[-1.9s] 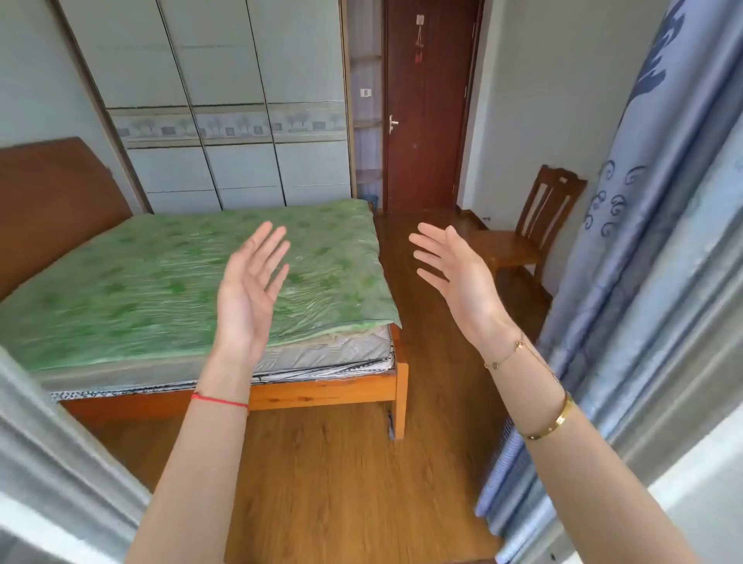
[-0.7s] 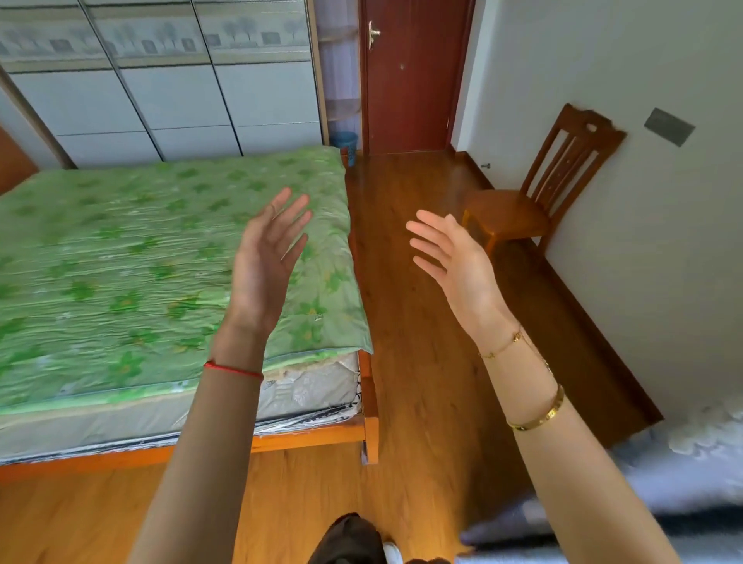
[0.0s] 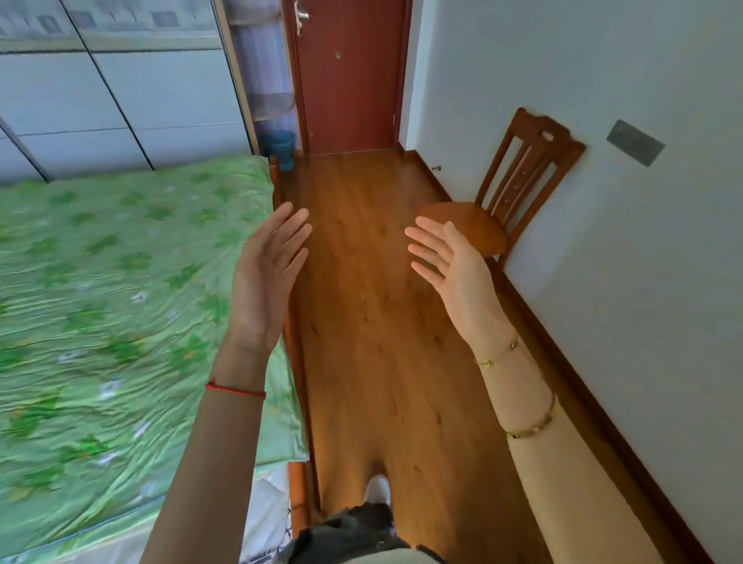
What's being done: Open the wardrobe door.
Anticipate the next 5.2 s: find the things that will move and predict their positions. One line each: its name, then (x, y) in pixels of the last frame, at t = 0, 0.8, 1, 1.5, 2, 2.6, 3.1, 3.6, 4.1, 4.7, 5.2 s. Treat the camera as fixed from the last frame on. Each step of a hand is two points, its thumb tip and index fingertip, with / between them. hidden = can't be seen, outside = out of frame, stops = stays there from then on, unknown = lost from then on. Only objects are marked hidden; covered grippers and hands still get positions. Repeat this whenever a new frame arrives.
left hand: (271, 225)/(295, 206) (348, 89)/(358, 85) (347, 72)/(354, 67) (309, 48)/(313, 44) (290, 29)/(294, 28) (270, 16)/(272, 14) (229, 19)/(230, 14) (181, 17)/(177, 18) (117, 22)/(112, 23) (25, 13)/(20, 13) outside
right hand: (444, 223)/(414, 217) (440, 97)/(423, 97) (428, 76)/(412, 79) (374, 53)/(362, 56) (348, 34)/(338, 37) (313, 14)/(306, 18) (266, 13)/(258, 18) (206, 13)/(200, 19) (137, 14)/(132, 21) (56, 11)/(50, 17) outside

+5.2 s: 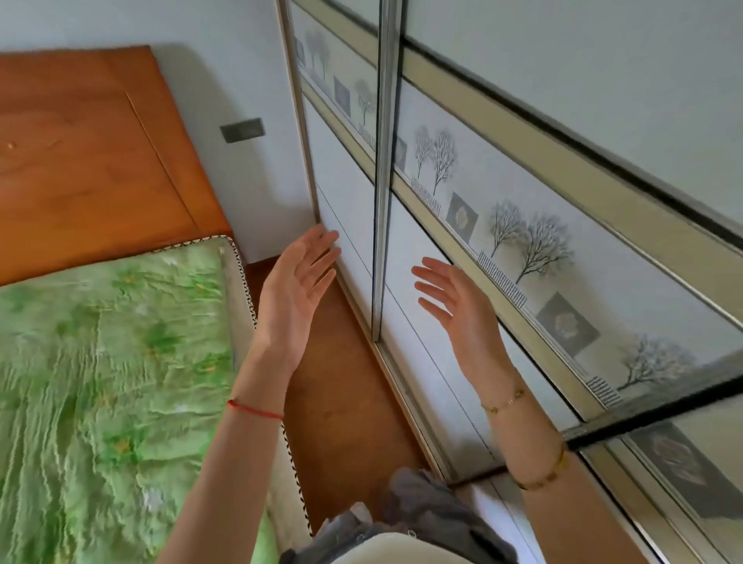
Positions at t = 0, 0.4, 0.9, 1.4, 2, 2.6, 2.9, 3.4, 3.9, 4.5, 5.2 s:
white sliding wardrobe door with tree pattern: (493, 233) (493, 233) (493, 233) (493, 233) (493, 233) (487, 203) (471, 187) (431, 154) (429, 157) (420, 142) (410, 121)
left hand: (299, 247)/(322, 227) (333, 164)/(355, 153) (373, 131)/(398, 126) (420, 163)/(446, 168) (510, 250)/(551, 214) (523, 260)/(564, 214) (500, 239)/(538, 195) (452, 193)/(474, 141) (460, 222)/(479, 187) (431, 196)/(445, 179) (403, 153)/(413, 134)
right hand: (447, 269)/(422, 263) (438, 189)/(417, 188) (456, 182)/(439, 175) (480, 251)/(475, 238) (557, 287)/(604, 282) (570, 265)/(632, 278) (539, 244)/(598, 254) (552, 239)/(592, 244) (500, 173)/(513, 173) (452, 131)/(464, 134) (413, 98)/(420, 101)

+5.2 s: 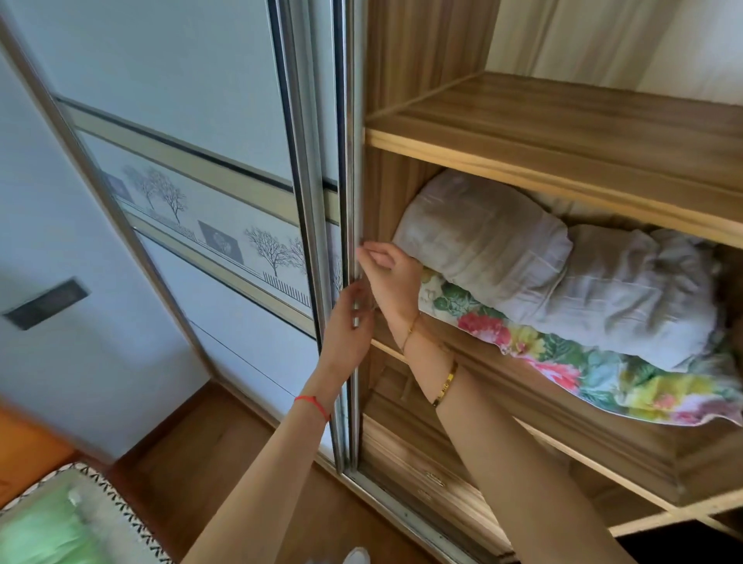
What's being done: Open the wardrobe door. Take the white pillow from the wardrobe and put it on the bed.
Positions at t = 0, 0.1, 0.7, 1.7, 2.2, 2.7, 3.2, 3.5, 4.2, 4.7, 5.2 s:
white sliding wardrobe door with tree pattern: (336, 256) (336, 255) (321, 244) (322, 259) stops
white pillow: (557, 273) (557, 273) (557, 273) (557, 273) (528, 271) (527, 271) (530, 265) (529, 278) (525, 415) outside outside
left hand: (366, 313)/(364, 283) (357, 316)/(352, 281) (342, 309)/(333, 274) (488, 272)/(483, 280) (484, 247)/(483, 264) (487, 235)/(491, 248) (484, 243)/(496, 242) (476, 277)/(487, 272) (429, 463)/(469, 457) outside outside
right hand: (359, 249)/(362, 246) (357, 247)/(353, 242) (360, 238)/(337, 234) (586, 317)/(574, 333) (579, 292)/(573, 313) (576, 271)/(565, 284) (595, 288)/(584, 278) (620, 309)/(610, 298) (627, 444)/(601, 409) outside/(485, 527) outside

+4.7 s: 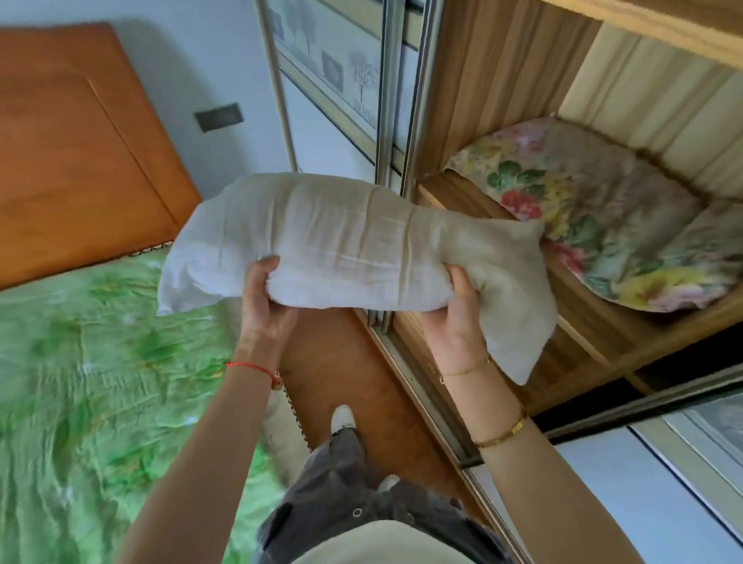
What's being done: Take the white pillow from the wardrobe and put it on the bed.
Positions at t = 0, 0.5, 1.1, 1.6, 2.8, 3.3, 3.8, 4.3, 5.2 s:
white pillow: (366, 247) (194, 231) (96, 206) (26, 192) (75, 300) (74, 294) (91, 310) (82, 290) (85, 290)
left hand: (284, 260)/(303, 240) (139, 265)/(145, 246) (43, 249)/(45, 231) outside (18, 363)/(23, 376) (16, 310)/(1, 305) (16, 305)/(9, 305) (26, 277)/(10, 271) (99, 315)/(86, 301)
right hand: (441, 263)/(433, 248) (288, 231)/(278, 227) (179, 194)/(174, 195) (106, 187)/(96, 182) (104, 317)/(107, 326) (93, 261)/(95, 265) (111, 265)/(111, 255) (119, 247)/(114, 236) (157, 282)/(147, 287)

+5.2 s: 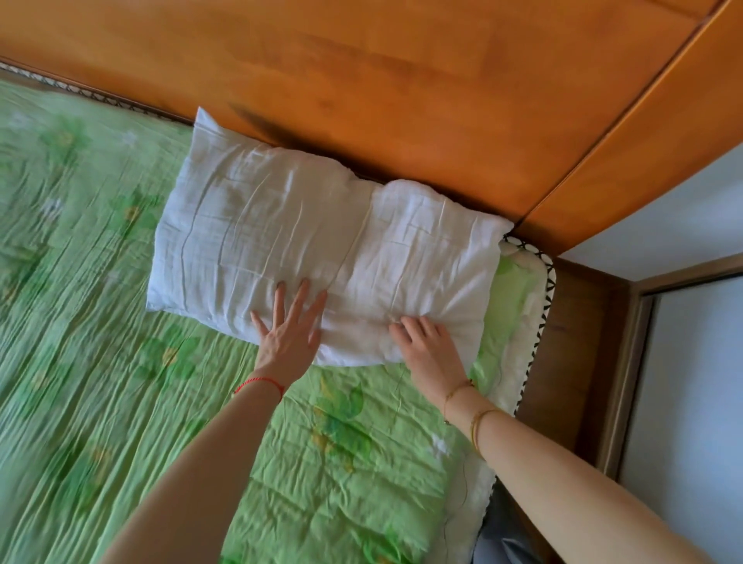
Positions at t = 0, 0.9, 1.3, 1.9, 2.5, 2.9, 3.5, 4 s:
left hand: (319, 326)/(321, 286) (395, 277)/(412, 239) (404, 283)/(417, 245) (250, 250)/(240, 214) (269, 285)/(264, 249) (281, 317)/(277, 275) (269, 363)/(260, 333) (256, 395)/(265, 360)
right hand: (423, 348)/(403, 335) (453, 277)/(494, 263) (480, 294)/(503, 258) (334, 277)/(343, 230) (346, 315)/(347, 272) (396, 360)/(393, 322) (421, 369)/(420, 369) (459, 403)/(439, 405)

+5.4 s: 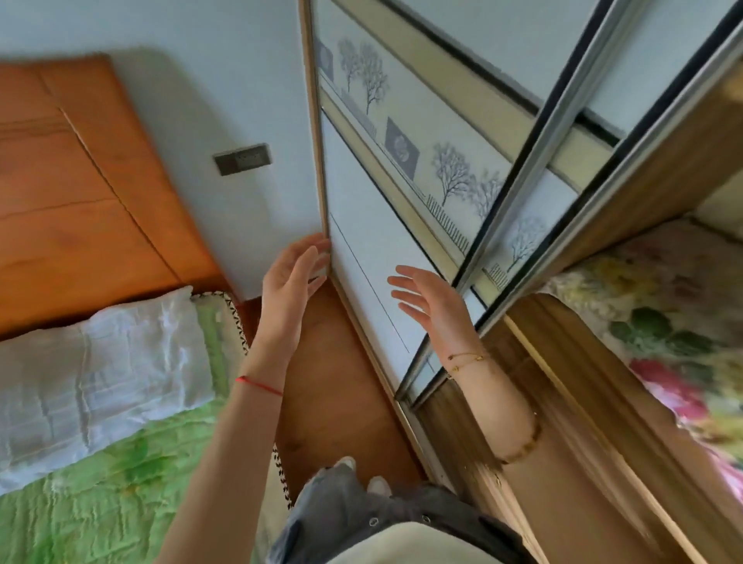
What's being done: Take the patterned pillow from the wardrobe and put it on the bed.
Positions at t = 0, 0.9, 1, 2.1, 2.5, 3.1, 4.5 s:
floral patterned pillow: (673, 337) (673, 337) (673, 337) outside outside outside outside
left hand: (314, 252)/(326, 237) (527, 334)/(541, 328) (559, 345)/(572, 339) (694, 353)/(675, 352) (704, 329)/(692, 338) (625, 364)/(629, 378) outside
right hand: (414, 274)/(395, 273) (593, 407)/(572, 388) (629, 420)/(612, 404) outside outside outside/(734, 502) outside

